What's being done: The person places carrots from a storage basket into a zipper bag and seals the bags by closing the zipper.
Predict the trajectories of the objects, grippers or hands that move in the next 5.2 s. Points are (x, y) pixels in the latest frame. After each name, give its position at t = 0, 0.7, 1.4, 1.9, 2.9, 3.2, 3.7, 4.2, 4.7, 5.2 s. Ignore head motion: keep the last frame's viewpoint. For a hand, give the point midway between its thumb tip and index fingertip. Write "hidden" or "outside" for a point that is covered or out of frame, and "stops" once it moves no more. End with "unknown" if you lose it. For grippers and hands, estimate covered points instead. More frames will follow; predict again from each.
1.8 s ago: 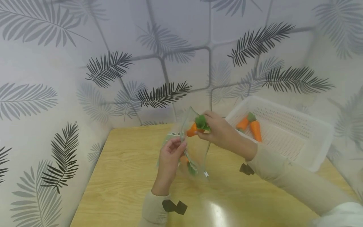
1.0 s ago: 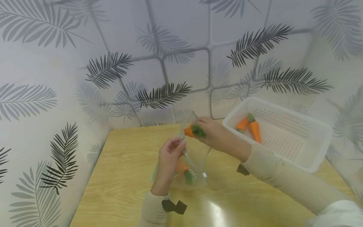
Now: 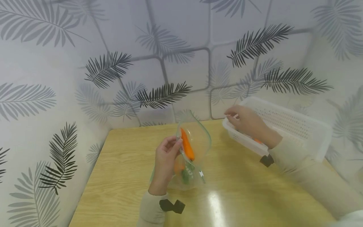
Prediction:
orange carrot with green top: (255, 132) (255, 132) (255, 132) (258, 135) (260, 103) (251, 101) (234, 103) (220, 114) (204, 124) (199, 130)
right hand: (224, 115) (250, 121) (250, 122) (249, 126) (258, 96) (251, 94) (237, 99) (222, 110) (208, 117) (200, 122)

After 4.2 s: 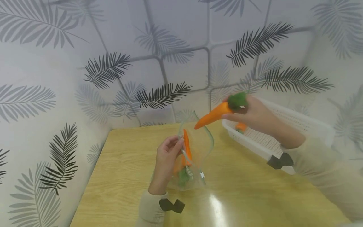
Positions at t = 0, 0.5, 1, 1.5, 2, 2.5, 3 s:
orange carrot with green top: (214, 115) (200, 125) (194, 130) (191, 135) (190, 165) (188, 166) (187, 166)
right hand: (221, 110) (207, 117) (199, 123) (195, 125) (202, 119) (218, 112) (232, 110)

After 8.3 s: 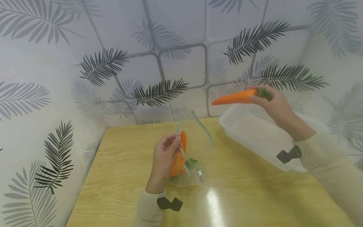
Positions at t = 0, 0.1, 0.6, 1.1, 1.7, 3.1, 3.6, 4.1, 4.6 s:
orange carrot with green top: (235, 98) (233, 99) (220, 107) (209, 114) (197, 124) (190, 133) (177, 160) (175, 161) (175, 164)
right hand: (245, 94) (243, 95) (231, 102) (218, 108) (205, 117) (195, 124) (201, 119) (207, 114) (207, 113)

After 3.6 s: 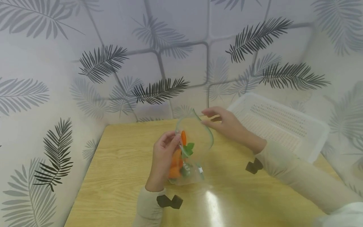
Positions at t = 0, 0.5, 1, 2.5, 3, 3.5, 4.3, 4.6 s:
clear zipper bag with green seal: (189, 149) (189, 149) (192, 149) (197, 143) (201, 136) (200, 134) (200, 136) (202, 137)
left hand: (181, 133) (180, 133) (184, 132) (178, 131) (182, 146) (168, 136) (158, 118) (161, 118)
right hand: (202, 117) (208, 112) (209, 111) (221, 107) (228, 101) (230, 100) (241, 98) (244, 98)

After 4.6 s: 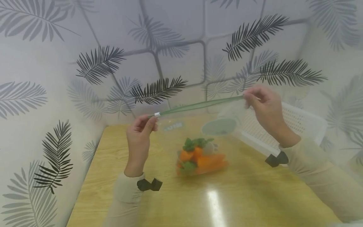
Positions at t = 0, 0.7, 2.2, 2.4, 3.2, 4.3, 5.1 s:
clear zipper bag with green seal: (200, 136) (200, 135) (203, 139) (203, 139) (203, 141) (197, 143) (197, 141)
left hand: (158, 118) (161, 117) (176, 122) (177, 123) (178, 125) (165, 125) (158, 124)
right hand: (240, 96) (240, 98) (180, 121) (180, 122) (190, 123) (226, 117) (238, 114)

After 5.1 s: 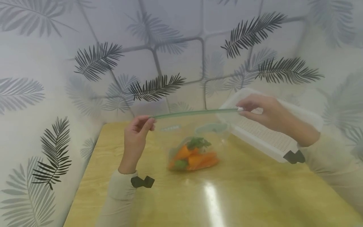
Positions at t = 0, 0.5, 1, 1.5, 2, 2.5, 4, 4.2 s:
clear zipper bag with green seal: (195, 138) (190, 135) (186, 121) (187, 102) (184, 96) (186, 103) (190, 128) (190, 131)
left hand: (156, 120) (153, 116) (151, 99) (155, 81) (157, 74) (157, 90) (172, 147) (170, 153)
right hand: (236, 111) (230, 108) (220, 92) (217, 77) (215, 74) (217, 85) (213, 140) (215, 145)

